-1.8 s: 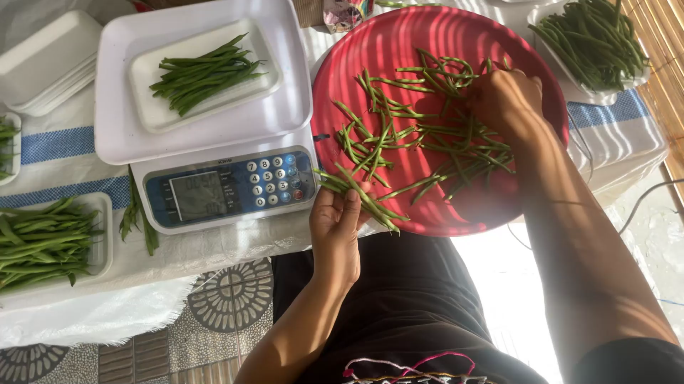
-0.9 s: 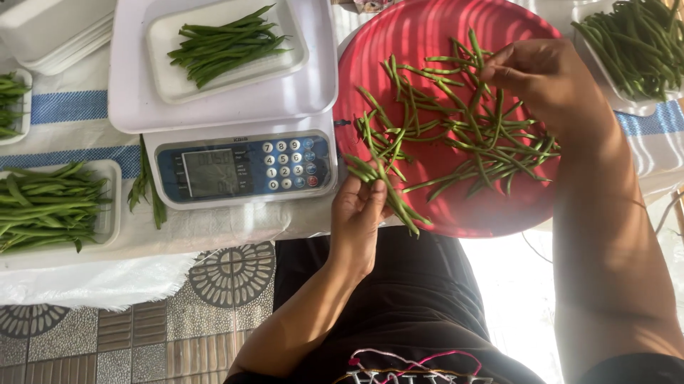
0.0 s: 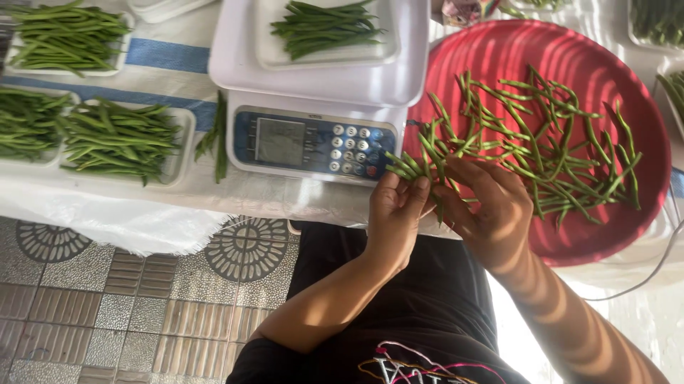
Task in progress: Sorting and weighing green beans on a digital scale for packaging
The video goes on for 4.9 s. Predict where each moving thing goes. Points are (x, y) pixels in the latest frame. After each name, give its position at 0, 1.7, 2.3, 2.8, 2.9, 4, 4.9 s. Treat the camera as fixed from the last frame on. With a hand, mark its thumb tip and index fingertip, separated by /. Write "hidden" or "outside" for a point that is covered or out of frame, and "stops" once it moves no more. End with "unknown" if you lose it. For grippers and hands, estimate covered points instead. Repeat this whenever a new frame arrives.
bunch of green beans: hidden hidden hidden hidden hidden (544, 105) (453, 236)
left hand: (427, 179)/(424, 165) (275, 177)/(270, 165) (360, 189)/(351, 172) (391, 197)/(386, 176) (393, 196)/(388, 175) (420, 204)/(415, 191) (452, 225)/(463, 229)

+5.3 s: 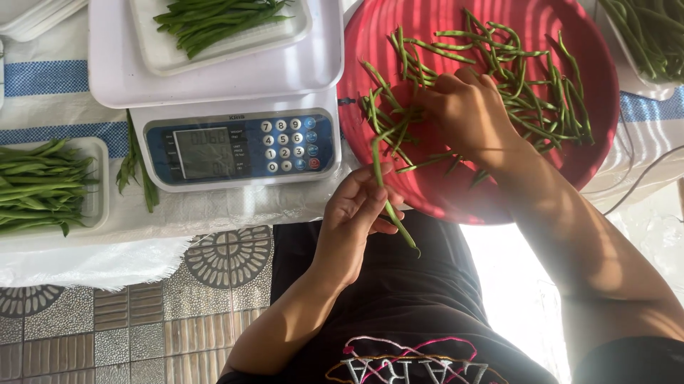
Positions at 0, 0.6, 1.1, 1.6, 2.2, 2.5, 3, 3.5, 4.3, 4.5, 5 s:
bunch of green beans: (386, 197) (387, 203) (402, 200) (394, 200) (387, 197) (401, 199) (401, 207) (390, 201) (395, 206) (398, 208) (405, 210)
left hand: (382, 191)/(389, 170) (386, 194)/(389, 180) (406, 204)/(398, 188) (402, 204)/(397, 189) (396, 197)/(394, 189) (409, 202)/(409, 188) (398, 198)/(402, 187) (392, 194)/(392, 187) (396, 202)/(397, 187) (401, 202)/(402, 186) (405, 200)/(411, 187)
right hand: (424, 104)/(412, 100) (449, 150)/(443, 133) (405, 183)/(420, 144) (395, 172)/(403, 154) (475, 146)/(465, 142) (451, 182)/(451, 183) (425, 216)/(406, 215) (572, 132)/(553, 116) (494, 81)/(499, 77) (506, 77)/(513, 83) (472, 156)/(469, 149)

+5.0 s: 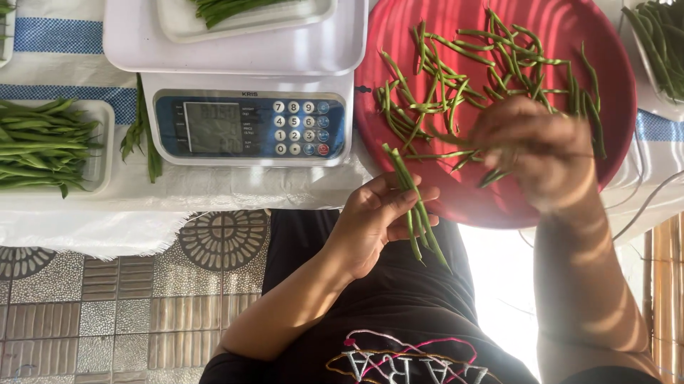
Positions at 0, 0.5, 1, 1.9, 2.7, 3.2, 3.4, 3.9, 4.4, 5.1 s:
bunch of green beans: (413, 203) (414, 199) (393, 185) (336, 181) outside outside hidden hidden hidden hidden
pile of loose green beans: (489, 94) (489, 94) (489, 94) (489, 94) (489, 94) (489, 94) (489, 94) (494, 97) (463, 105) (463, 105)
left hand: (414, 193)/(421, 181) (416, 191)/(418, 185) (399, 185)/(405, 175) (343, 195)/(345, 178) (254, 172)/(258, 160) (296, 176)/(290, 166) (302, 178)/(299, 168) (362, 176)/(360, 171) (370, 180)/(367, 174) (371, 184)/(369, 180)
right hand: (489, 153)/(487, 145) (443, 212)/(423, 212) (413, 218)/(404, 201) (361, 194)/(359, 185) outside (265, 10)/outside (325, 93)/(320, 34) (573, 139)/(599, 103) (555, 136)/(544, 114) (507, 143)/(489, 142)

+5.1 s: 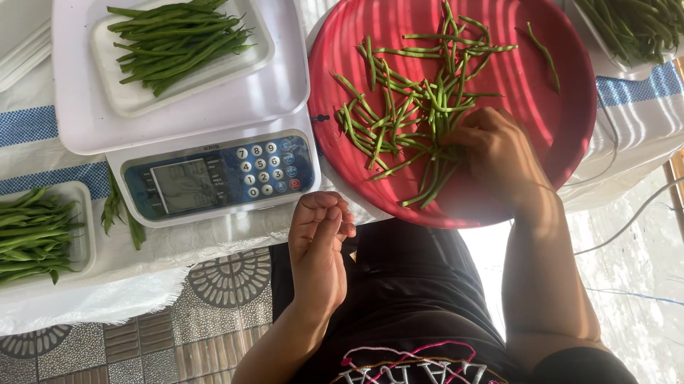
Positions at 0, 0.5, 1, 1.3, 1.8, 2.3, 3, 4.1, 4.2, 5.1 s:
bunch of green beans: hidden (514, 106) (401, 217) (390, 223) (370, 214) (359, 215) (350, 216) (355, 226) (355, 225) (361, 210)
left hand: (336, 210)/(334, 206) (352, 208)/(352, 200) (378, 216)/(378, 198) (390, 218)/(383, 195) (378, 222)/(378, 215) (358, 214)/(376, 207) (359, 209)/(364, 189) (353, 214)/(360, 198) (356, 215)/(362, 197) (360, 209)/(369, 198)
right hand: (466, 138)/(449, 140) (536, 110)/(532, 100) (400, 212)/(401, 199) (374, 215)/(379, 201) (453, 92)/(447, 96) (455, 115)/(451, 105) (361, 226)/(359, 225) (347, 196)/(347, 191) (343, 200)/(346, 193) (410, 80)/(398, 90)

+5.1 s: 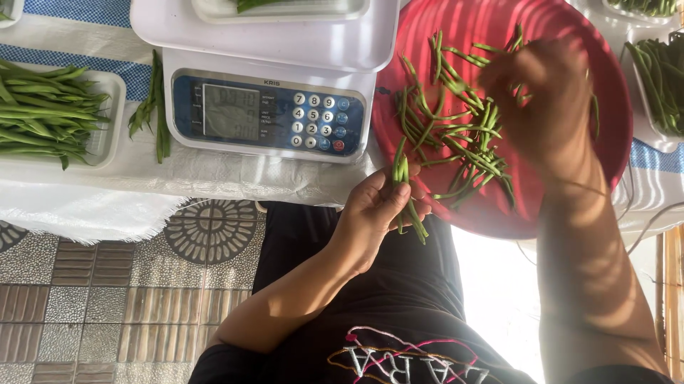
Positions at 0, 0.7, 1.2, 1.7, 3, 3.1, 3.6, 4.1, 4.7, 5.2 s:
bunch of green beans: (407, 190) (397, 193) (397, 186) outside hidden hidden hidden hidden hidden hidden
bunch of green beans: hidden hidden hidden hidden hidden hidden hidden hidden (472, 78) (410, 209)
pile of loose green beans: (460, 117) (460, 117) (460, 117) (460, 117) (460, 117) (460, 117) (460, 117) (481, 133) (483, 123) (483, 123)
left hand: (408, 188)/(418, 181) (407, 187)/(412, 179) (399, 185)/(414, 191) (358, 180)/(378, 158) (354, 188)/(367, 186) (369, 192)/(379, 190) (398, 197)/(404, 191) (400, 201)/(403, 193) (400, 203)/(402, 194) (405, 205)/(413, 189)
right hand: (494, 82)/(482, 86) (405, 184)/(396, 168) (380, 172)/(365, 175) outside/(348, 30) (439, 92)/(431, 73) (498, 73)/(489, 52) (547, 102)/(537, 107) (463, 91)/(448, 85) (486, 72)/(476, 71) (411, 210)/(407, 209)

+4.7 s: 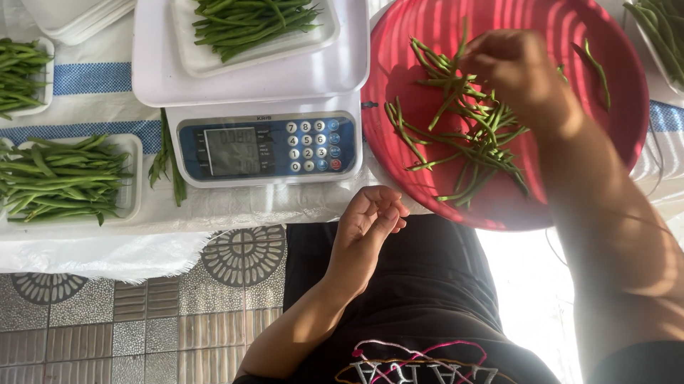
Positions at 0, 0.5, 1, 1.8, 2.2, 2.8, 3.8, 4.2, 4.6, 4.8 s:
bunch of green beans: (454, 73) (406, 214) (391, 211) (388, 210) (393, 218) (393, 219) (405, 220) (413, 221) (437, 203) (432, 213)
green bean: hidden hidden hidden (440, 189) (420, 222) (420, 222) hidden hidden hidden hidden
green bean: hidden hidden hidden hidden hidden hidden hidden (487, 150) (458, 189) hidden
left hand: (395, 210)/(397, 201) (399, 212)/(405, 195) (374, 202)/(381, 189) (378, 200)/(381, 192) (387, 208)/(386, 203) (384, 205)/(386, 202) (388, 205)/(395, 202) (400, 205)/(406, 203) (427, 187)/(431, 171) (432, 194)/(429, 177)
right hand: (467, 65)/(457, 65) (408, 215)/(405, 215) (451, 121)/(439, 120) (438, 181)/(440, 169) (413, 213)/(407, 201) (411, 215)/(408, 202) (532, 149)/(521, 153) (503, 162)/(502, 156) (466, 197)/(464, 190) (438, 215)/(438, 208)

